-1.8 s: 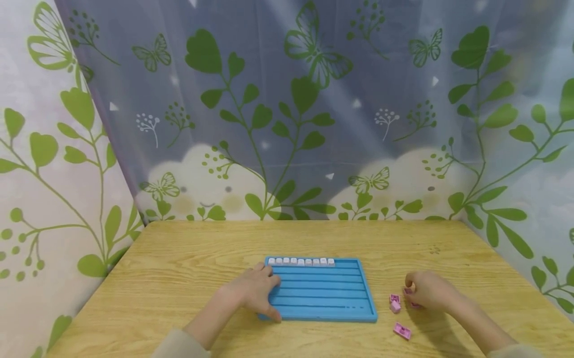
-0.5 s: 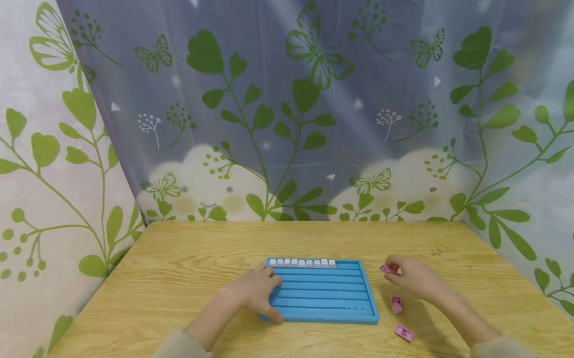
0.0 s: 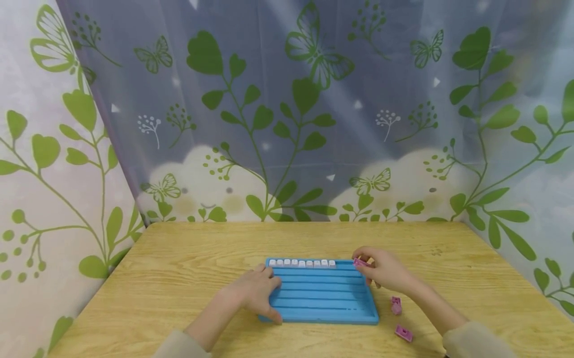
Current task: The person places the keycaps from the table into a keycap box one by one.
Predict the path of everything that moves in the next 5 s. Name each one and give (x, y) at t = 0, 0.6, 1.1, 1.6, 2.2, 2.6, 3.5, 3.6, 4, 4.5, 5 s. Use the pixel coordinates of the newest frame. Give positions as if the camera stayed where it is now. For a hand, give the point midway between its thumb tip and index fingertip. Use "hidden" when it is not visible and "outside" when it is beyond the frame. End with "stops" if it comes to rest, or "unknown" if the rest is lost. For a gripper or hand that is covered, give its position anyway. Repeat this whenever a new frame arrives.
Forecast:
long pink keycap: (361, 265) (350, 266) (350, 265) (353, 267) (353, 265) (354, 260) (355, 258) (353, 259) (354, 259) (354, 267) (349, 277)
right hand: (350, 258) (338, 262) (339, 261) (341, 263) (344, 261) (344, 257) (344, 253) (343, 254) (344, 255) (346, 255) (344, 266)

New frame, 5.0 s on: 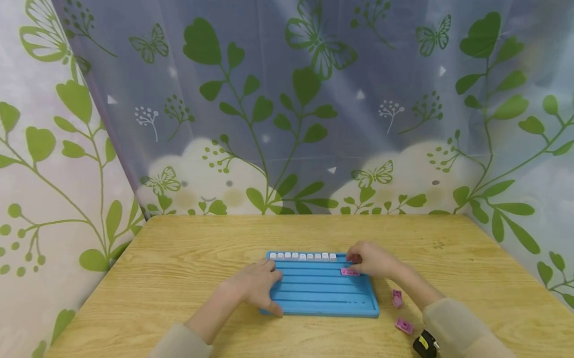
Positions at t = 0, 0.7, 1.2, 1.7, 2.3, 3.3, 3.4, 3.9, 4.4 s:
long pink keycap: (350, 271) (352, 261) (357, 249) (354, 254) (355, 256) (353, 253) (353, 253) (349, 255) (344, 257)

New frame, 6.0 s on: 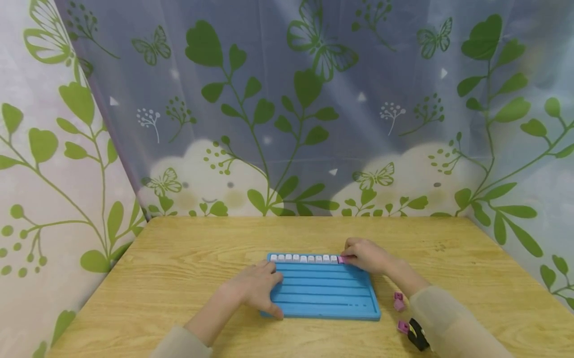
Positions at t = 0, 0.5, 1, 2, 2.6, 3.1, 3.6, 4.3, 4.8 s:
small pink keycap: (398, 296) (398, 296) (398, 296) (397, 296) (381, 268) (365, 259) (350, 255) (340, 253) (326, 257)
left hand: (284, 292) (284, 292) (283, 292) (284, 292) (284, 293) (283, 294) (281, 295) (277, 299) (276, 303)
right hand: (340, 255) (339, 256) (346, 251) (388, 289) (371, 264) (357, 255) (343, 253) (333, 252) (320, 254)

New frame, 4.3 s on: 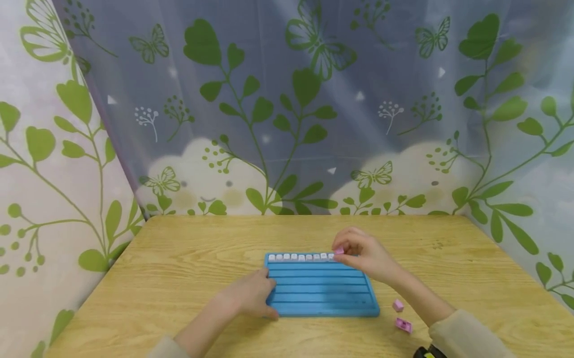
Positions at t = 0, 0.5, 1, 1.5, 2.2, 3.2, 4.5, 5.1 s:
small pink keycap: (339, 252) (325, 255) (314, 255) (303, 257) (285, 261) (273, 264) stops
right hand: (331, 251) (319, 253) (306, 252) (297, 255) (281, 259) (271, 260) stops

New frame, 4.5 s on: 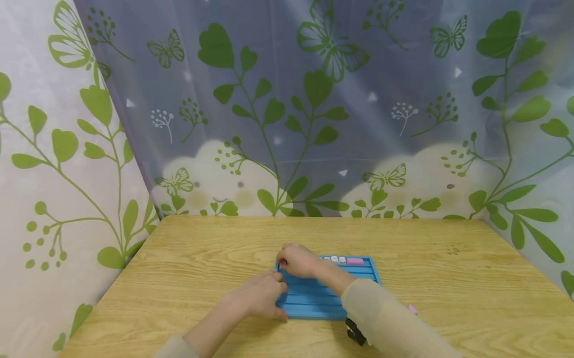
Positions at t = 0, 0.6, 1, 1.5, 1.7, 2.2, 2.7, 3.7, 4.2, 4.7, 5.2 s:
small pink keycap: (413, 309) (413, 309) (413, 309) (413, 309) (413, 309) (413, 309) (409, 308) (395, 280) (380, 273) (357, 268) (329, 266)
right hand: (280, 261) (278, 260) (278, 260) (303, 243) (333, 238) (391, 283) (403, 304) (386, 277) (372, 271) (348, 264) (325, 263)

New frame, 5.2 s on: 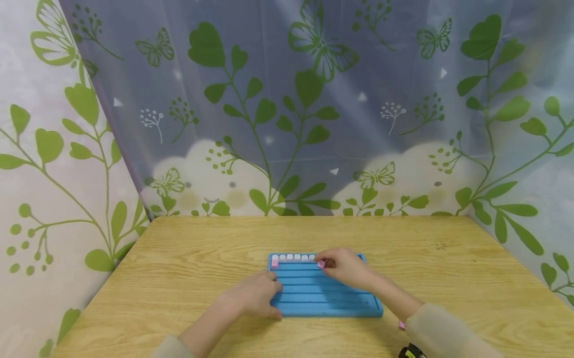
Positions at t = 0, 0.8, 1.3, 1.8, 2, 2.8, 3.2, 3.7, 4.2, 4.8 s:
small pink keycap: (321, 264) (293, 259) (284, 262) stops
right hand: (317, 261) (291, 257) (283, 259) (282, 259) (281, 260) (282, 259) (303, 253) (367, 279) (397, 313) (395, 310)

